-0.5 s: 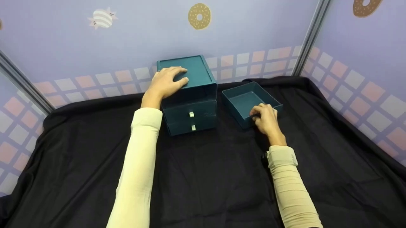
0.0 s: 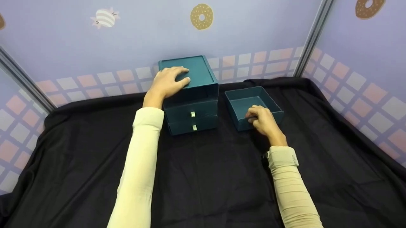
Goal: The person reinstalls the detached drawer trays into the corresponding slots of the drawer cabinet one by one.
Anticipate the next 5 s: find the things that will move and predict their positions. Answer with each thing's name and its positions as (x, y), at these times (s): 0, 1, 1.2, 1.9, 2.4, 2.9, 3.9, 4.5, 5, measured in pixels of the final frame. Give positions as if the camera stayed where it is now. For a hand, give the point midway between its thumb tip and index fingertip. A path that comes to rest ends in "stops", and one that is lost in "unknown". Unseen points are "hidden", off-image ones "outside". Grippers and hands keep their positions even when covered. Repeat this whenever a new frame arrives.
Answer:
teal drawer tray: (253, 108) (250, 103) (249, 104) (260, 110) (260, 112) (259, 116) (224, 121) (201, 125) (198, 123)
right hand: (246, 117) (240, 114) (239, 115) (242, 124) (243, 129) (243, 132) (208, 141) (187, 145) (182, 143)

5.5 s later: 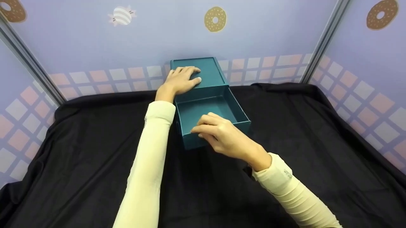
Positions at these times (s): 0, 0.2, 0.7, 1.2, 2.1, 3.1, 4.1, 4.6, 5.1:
teal drawer tray: (210, 117) (209, 115) (207, 110) (207, 107) (204, 103) (202, 101) (200, 96) stops
right hand: (192, 131) (190, 128) (187, 119) (187, 113) (198, 107) stops

